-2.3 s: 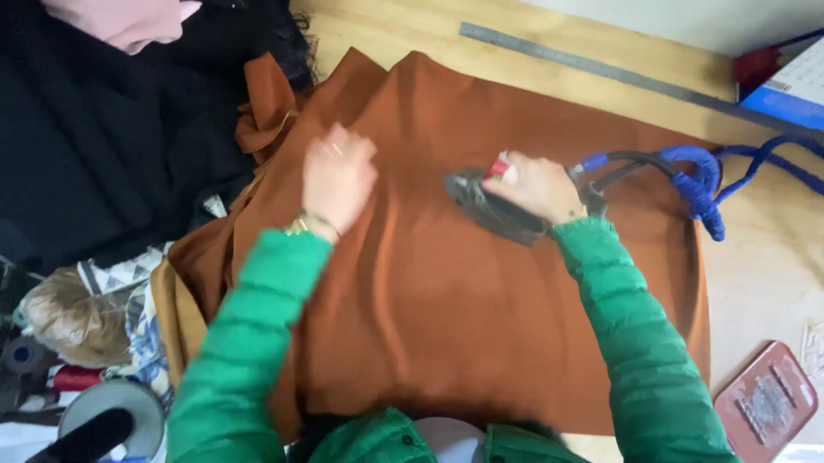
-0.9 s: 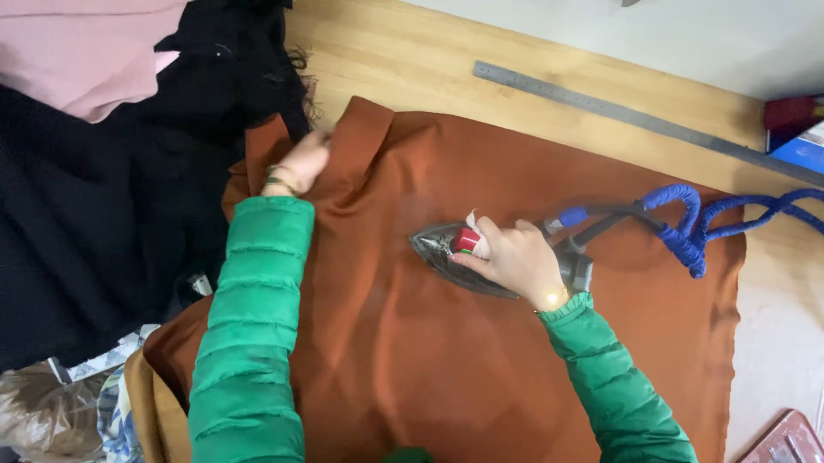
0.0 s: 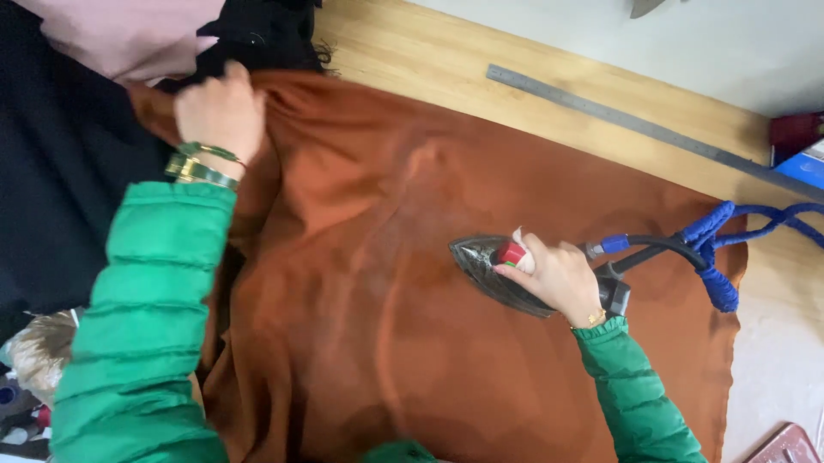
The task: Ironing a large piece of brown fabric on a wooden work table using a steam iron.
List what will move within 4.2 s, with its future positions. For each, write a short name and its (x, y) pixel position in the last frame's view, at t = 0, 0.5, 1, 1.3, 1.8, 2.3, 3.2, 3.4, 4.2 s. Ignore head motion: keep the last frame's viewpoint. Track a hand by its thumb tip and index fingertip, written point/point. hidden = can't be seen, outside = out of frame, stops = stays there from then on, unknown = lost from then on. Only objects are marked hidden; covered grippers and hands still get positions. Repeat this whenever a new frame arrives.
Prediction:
steam iron with blue hose: (528, 275) (528, 273) (517, 269) (498, 253) (453, 200) (430, 145) (430, 142) (431, 145) (423, 246)
large brown fabric: (444, 283) (440, 273) (419, 265) stops
left hand: (267, 93)/(233, 81) (291, 79)/(287, 53) (372, 204)/(354, 165) (417, 286)/(406, 244) (385, 330)/(361, 294) (407, 258)/(385, 223) (402, 257)/(379, 223) (403, 266)/(385, 231) (410, 359)/(397, 321)
right hand: (499, 269)/(524, 236) (499, 269)/(524, 236) (486, 266)/(515, 238) (467, 246)/(496, 216) (421, 176)/(446, 158) (392, 118)/(424, 100) (390, 112)/(423, 94) (390, 117)/(421, 97) (386, 238)/(412, 209)

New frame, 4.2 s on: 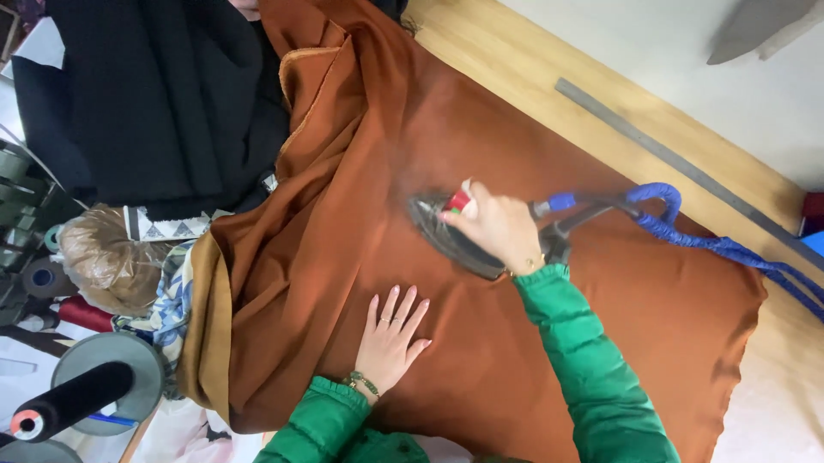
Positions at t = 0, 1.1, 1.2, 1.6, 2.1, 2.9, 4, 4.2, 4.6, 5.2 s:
steam iron with blue hose: (474, 233) (465, 178) (464, 180) (468, 232) (485, 231) (466, 121) (466, 225) (465, 225) (465, 206) (468, 124)
right hand: (441, 217)/(470, 196) (436, 146)/(468, 131) (435, 150)/(467, 134) (438, 220)/(464, 191) (456, 213)/(486, 188) (442, 74)/(476, 73) (431, 206)/(463, 182) (432, 206)/(465, 180) (436, 181)/(470, 159) (446, 76)/(475, 89)

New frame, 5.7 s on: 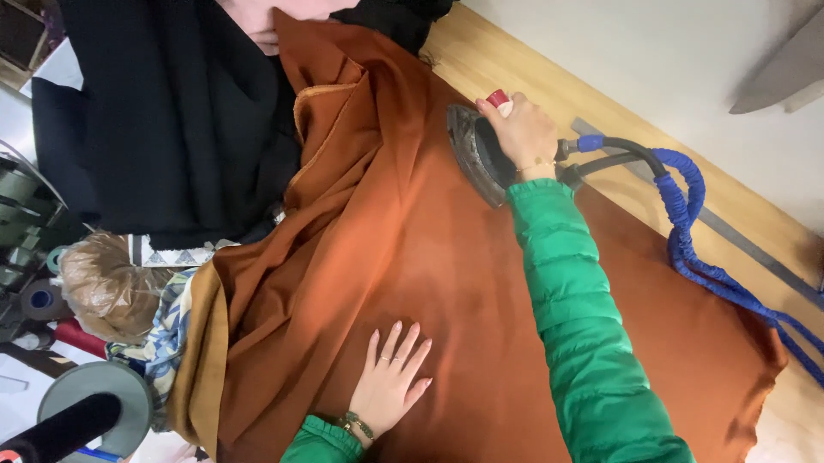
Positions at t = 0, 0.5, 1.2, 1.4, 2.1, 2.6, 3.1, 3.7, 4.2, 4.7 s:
steam iron with blue hose: (496, 152) (523, 196) (528, 303) (552, 268) (551, 195) (551, 195) (545, 221) (539, 340) (540, 333) (561, 253)
left hand: (430, 379)/(430, 341) (429, 380)/(430, 343) (428, 383)/(431, 344) (433, 370)/(433, 331) (439, 219)/(430, 184) (438, 218)/(431, 184) (438, 217)/(431, 185) (438, 217)/(431, 184) (436, 218)/(429, 185) (442, 245)/(441, 214)
right hand: (480, 99)/(506, 118) (501, 149)/(525, 160) (501, 284)/(533, 257) (532, 238)/(563, 221) (530, 153)/(558, 148) (529, 156)/(562, 147) (522, 182)/(548, 175) (511, 330)/(544, 312) (512, 321)/(550, 307) (542, 219)/(577, 211)

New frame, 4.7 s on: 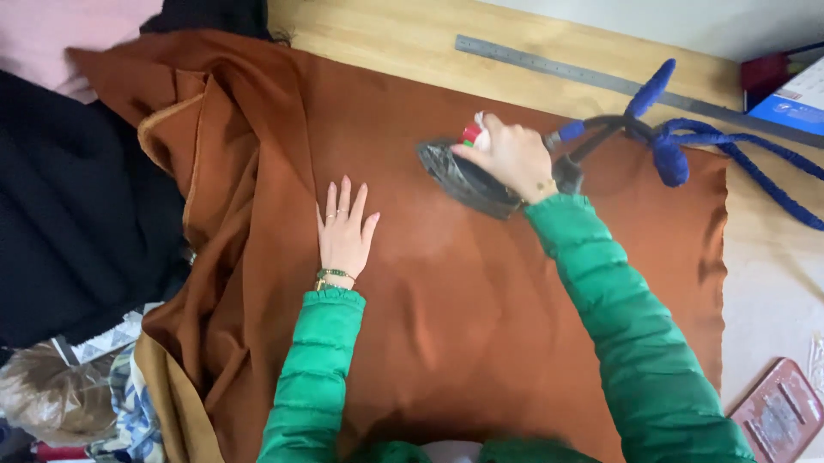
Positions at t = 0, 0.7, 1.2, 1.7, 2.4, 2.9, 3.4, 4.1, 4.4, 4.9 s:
steam iron with blue hose: (485, 176) (443, 145) (366, 114) (375, 114) (458, 223) (534, 351) (556, 271) (520, 239) (508, 310) (508, 275)
left hand: (379, 215)/(365, 186) (380, 211)/(364, 187) (381, 213)/(362, 186) (381, 211)/(364, 186) (380, 212)/(364, 188) (376, 212)/(361, 186) (398, 232)/(375, 200) (381, 296)/(359, 264) (398, 352)/(372, 319) (477, 420)/(464, 382)
right hand: (453, 152)/(485, 130) (401, 112)/(433, 92) (321, 72)/(357, 58) (329, 72)/(365, 65) (422, 196)/(450, 178) (498, 361)/(522, 327) (525, 266)/(554, 242) (485, 229)/(510, 207) (475, 313)/(489, 275) (473, 261)/(493, 229)

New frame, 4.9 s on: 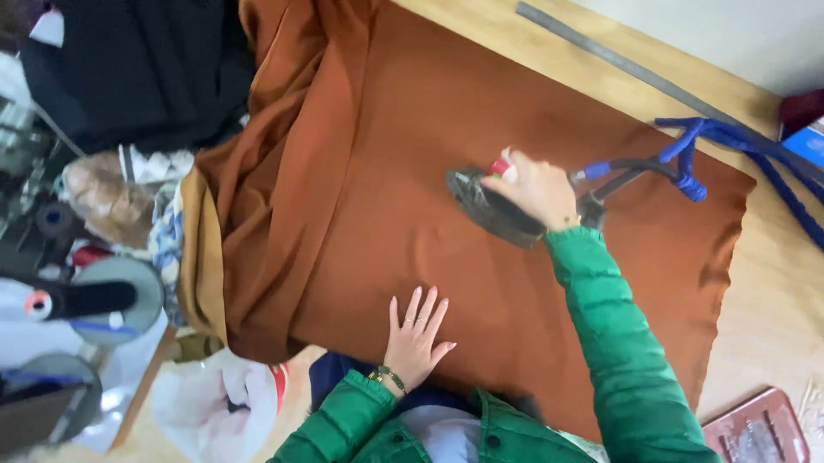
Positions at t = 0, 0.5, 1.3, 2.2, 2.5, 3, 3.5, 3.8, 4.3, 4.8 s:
steam iron with blue hose: (512, 206) (493, 276) (458, 256) (451, 245) (456, 302) (458, 283) (503, 255) (557, 350) (628, 312) (627, 193)
left hand: (452, 344)/(449, 302) (495, 376)/(484, 336) (504, 377)/(496, 340) (504, 382)/(497, 344) (508, 393)/(502, 351) (505, 395)/(503, 352) (503, 393)/(498, 353) (496, 386)/(475, 370) (531, 365)/(537, 323) (512, 308)/(499, 273)
right hand: (483, 182)/(508, 163) (460, 278)/(470, 247) (421, 250)/(431, 220) (409, 241)/(426, 209) (422, 310)/(432, 276) (421, 288)/(430, 247) (466, 247)/(480, 222) (524, 358)/(538, 315) (602, 297)/(627, 269) (611, 152)/(625, 159)

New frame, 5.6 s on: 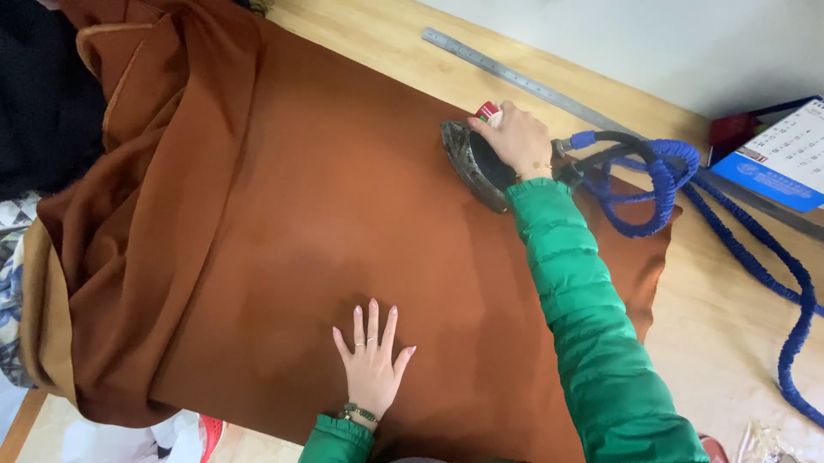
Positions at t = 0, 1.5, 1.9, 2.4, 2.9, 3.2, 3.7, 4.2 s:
steam iron with blue hose: (494, 163) (480, 165) (470, 232) (445, 246) (446, 192) (464, 165) (504, 274) (595, 437)
right hand: (470, 119)/(500, 124) (449, 129)/(478, 130) (432, 216)/(452, 196) (408, 232)/(432, 208) (408, 165)/(435, 142) (431, 130)/(461, 116) (470, 262)/(497, 228) (580, 419)/(578, 380)

